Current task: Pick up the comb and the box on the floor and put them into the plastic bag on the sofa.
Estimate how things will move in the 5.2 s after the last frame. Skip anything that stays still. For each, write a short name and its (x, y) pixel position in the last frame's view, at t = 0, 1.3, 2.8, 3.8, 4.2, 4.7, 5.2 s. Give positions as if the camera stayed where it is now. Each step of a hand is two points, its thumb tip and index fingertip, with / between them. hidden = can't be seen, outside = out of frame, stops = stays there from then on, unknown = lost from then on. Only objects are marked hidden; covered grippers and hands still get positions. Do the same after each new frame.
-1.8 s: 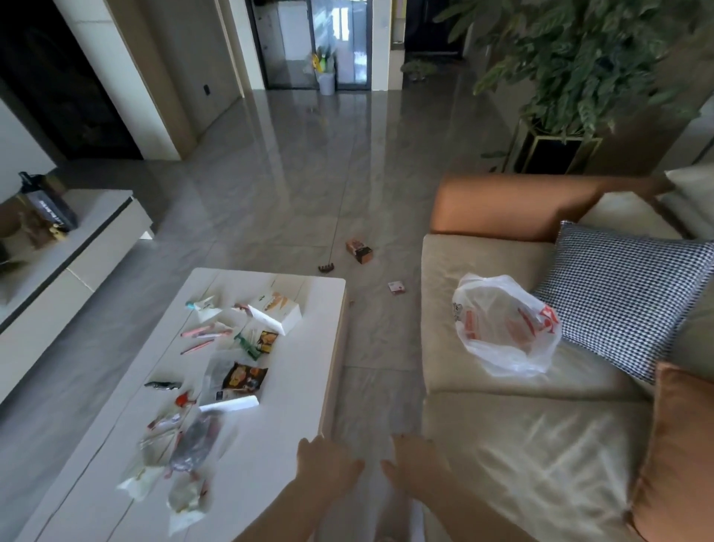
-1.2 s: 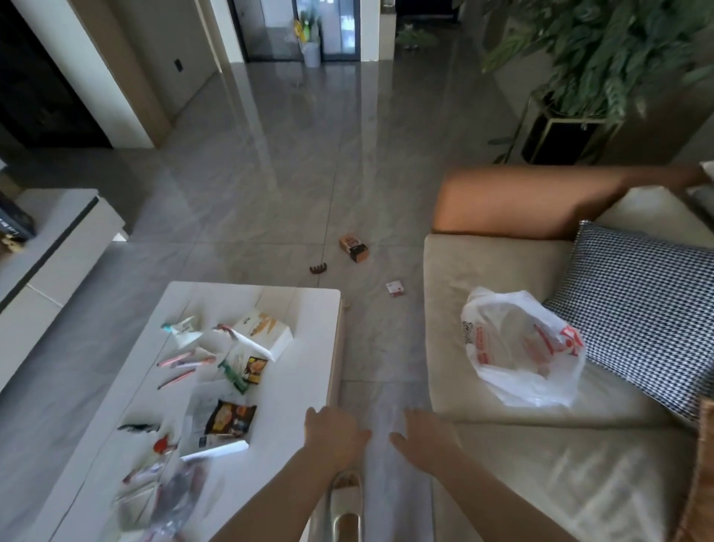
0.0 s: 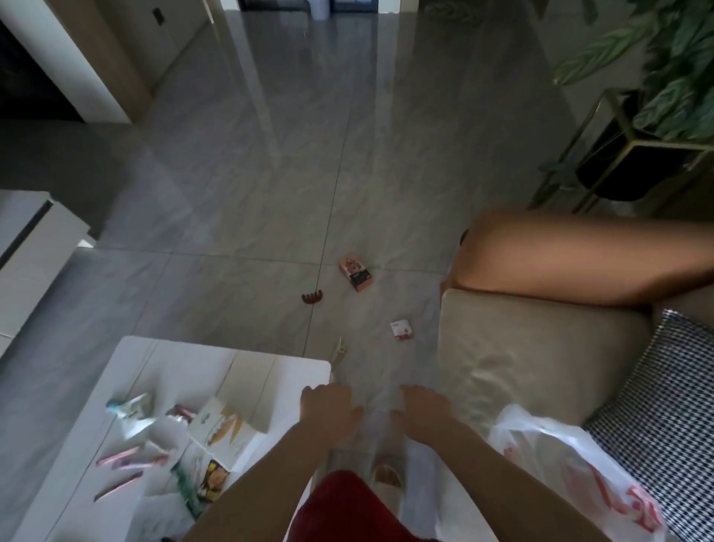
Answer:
small snack packet with white back and red-orange front: (402, 330) (402, 330) (402, 330) (388, 315) (416, 301) (490, 369) (556, 515)
cream hair clip: (338, 351) (338, 351) (338, 351) (367, 316) (396, 290) (478, 340) (564, 464)
left hand: (358, 400)/(341, 394) (355, 294)/(348, 298) (350, 342)/(349, 334) (373, 306)/(369, 308) (400, 286)/(397, 281) (486, 336)/(486, 332) (574, 476)/(575, 463)
right hand: (391, 405)/(401, 384) (367, 287)/(376, 285) (380, 335)/(384, 323) (389, 308)/(385, 310) (418, 294)/(415, 296) (497, 360)/(496, 361) (561, 512)/(559, 504)

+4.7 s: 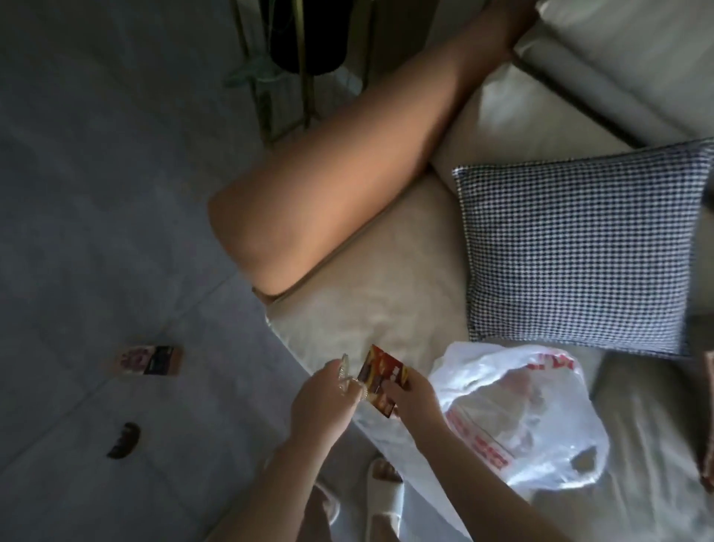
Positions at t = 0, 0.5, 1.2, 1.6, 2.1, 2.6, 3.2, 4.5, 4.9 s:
small snack packet with white back and red-orange front: (383, 378) (523, 434) (523, 427) (523, 427) hidden hidden hidden hidden hidden
cream hair clip: (348, 374) (488, 411) (484, 388) stops
brown wide-tooth comb: (124, 440) (124, 440) (124, 440) (124, 440) (124, 440) (124, 440) (124, 440) (122, 433) (84, 422)
orange and black printed box: (147, 360) (147, 360) (147, 360) (147, 360) (147, 360) (147, 360) (147, 360) (126, 377) (80, 384)
left hand: (355, 376)/(348, 360) (531, 427)/(517, 405) (474, 416)/(463, 405) (330, 423)/(321, 417) (168, 478)/(168, 467) (76, 479)/(83, 475) (68, 433)/(64, 432) (125, 428)/(116, 434) (78, 413)/(84, 428)
right hand: (386, 382)/(384, 379) (537, 451)/(529, 444) (489, 428)/(482, 427) (362, 419)/(354, 403) (195, 440)/(197, 429) (93, 422)/(97, 414) (78, 380)/(80, 371) (145, 389)/(113, 383) (90, 397)/(77, 388)

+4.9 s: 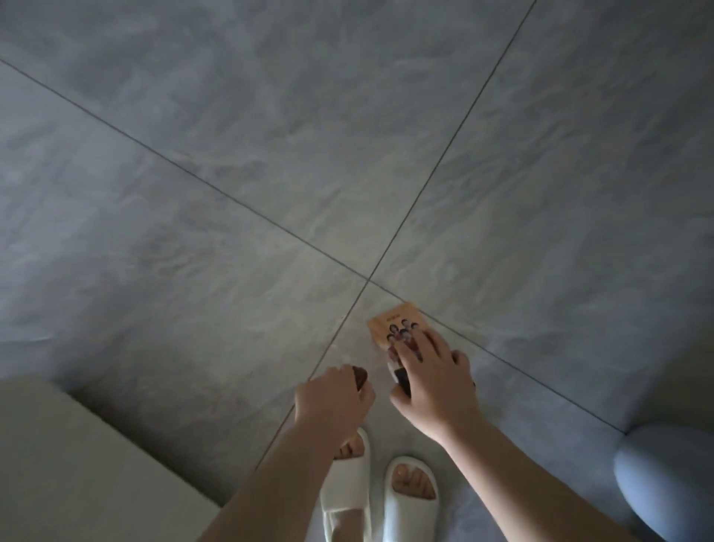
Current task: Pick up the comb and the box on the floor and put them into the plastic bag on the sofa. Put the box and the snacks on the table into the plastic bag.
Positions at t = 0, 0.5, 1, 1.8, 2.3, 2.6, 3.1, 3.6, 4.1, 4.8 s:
brown wide-tooth comb: (354, 378) (324, 512) outside outside hidden outside outside outside stops
orange and black printed box: (403, 341) (408, 432) outside outside outside outside outside outside stops
left hand: (368, 376)/(345, 377) outside outside unknown
right hand: (394, 387)/(398, 346) outside outside unknown

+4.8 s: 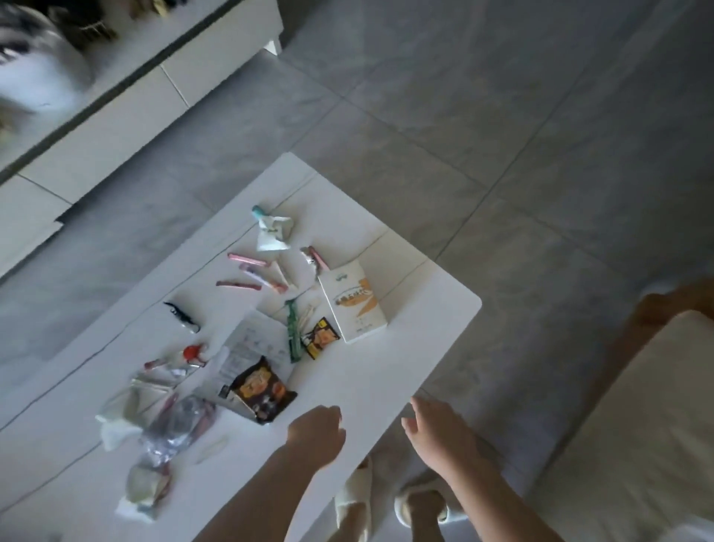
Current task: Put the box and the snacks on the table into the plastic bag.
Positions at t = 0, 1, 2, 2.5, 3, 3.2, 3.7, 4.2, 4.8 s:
white carton with gold design: (353, 300) (353, 295) (411, 389) (608, 541) outside outside outside outside outside
dark brown snack packet: (262, 389) (255, 383) (346, 397) (547, 512) outside outside outside outside hidden
left hand: (344, 421)/(340, 410) (279, 385)/(270, 355) (352, 373)/(336, 363) (555, 488)/(533, 479) outside outside outside outside outside
right hand: (405, 412)/(411, 400) (335, 333)/(344, 297) (408, 386)/(436, 358) outside/(652, 537) outside outside outside outside outside

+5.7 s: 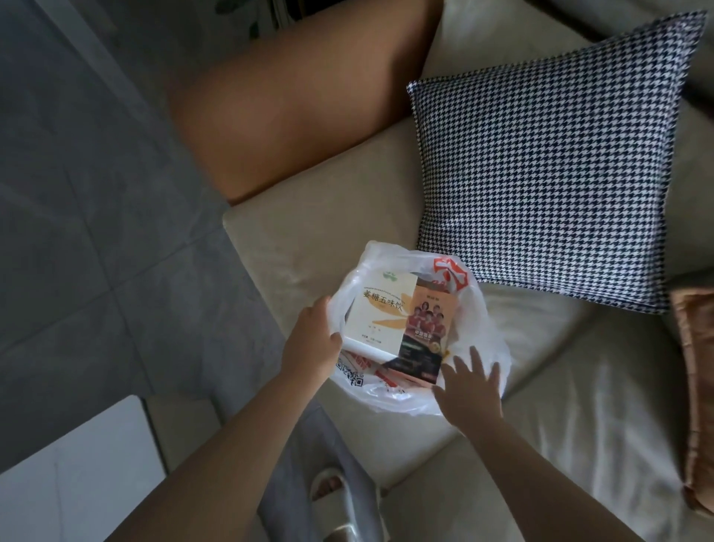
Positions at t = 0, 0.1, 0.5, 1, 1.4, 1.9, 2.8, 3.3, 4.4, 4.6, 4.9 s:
white plastic bag with red print: (415, 330) (418, 329) (419, 329) (411, 320) (428, 320) stops
left hand: (335, 327)/(328, 293) (342, 330)/(335, 295) (365, 342)/(355, 294) (461, 375)/(446, 380) (411, 403)/(406, 386) outside outside outside outside outside outside
right hand: (433, 380)/(441, 356) (422, 417)/(432, 369) (457, 385)/(444, 370) (490, 378)/(481, 376) (421, 431)/(407, 387) outside/(237, 522) outside outside outside outside outside

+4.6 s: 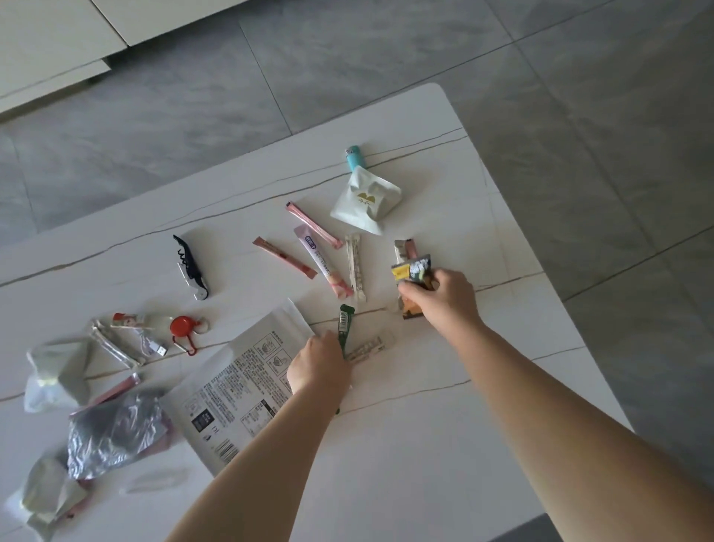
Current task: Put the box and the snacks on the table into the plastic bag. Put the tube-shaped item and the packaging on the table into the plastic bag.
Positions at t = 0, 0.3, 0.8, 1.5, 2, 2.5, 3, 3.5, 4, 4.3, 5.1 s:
small black and yellow snack packet: (413, 283) (388, 264) (398, 273) (486, 422) outside hidden hidden hidden hidden hidden hidden
green stick packet: (345, 335) (353, 333) (377, 331) (417, 418) outside hidden hidden hidden hidden hidden hidden
clear stick sachet: (366, 349) (366, 349) (388, 361) (428, 385) outside hidden hidden hidden hidden hidden hidden
pink and patterned stick sachet pair: (405, 249) (400, 246) (401, 255) (500, 400) outside hidden hidden hidden hidden hidden hidden
left hand: (334, 355)/(331, 348) (342, 346)/(335, 350) (361, 351)/(351, 334) (419, 414)/(399, 404) outside unknown
right hand: (400, 284)/(417, 297) (380, 273)/(401, 256) (396, 285)/(409, 272) (471, 438)/(487, 435) outside unknown

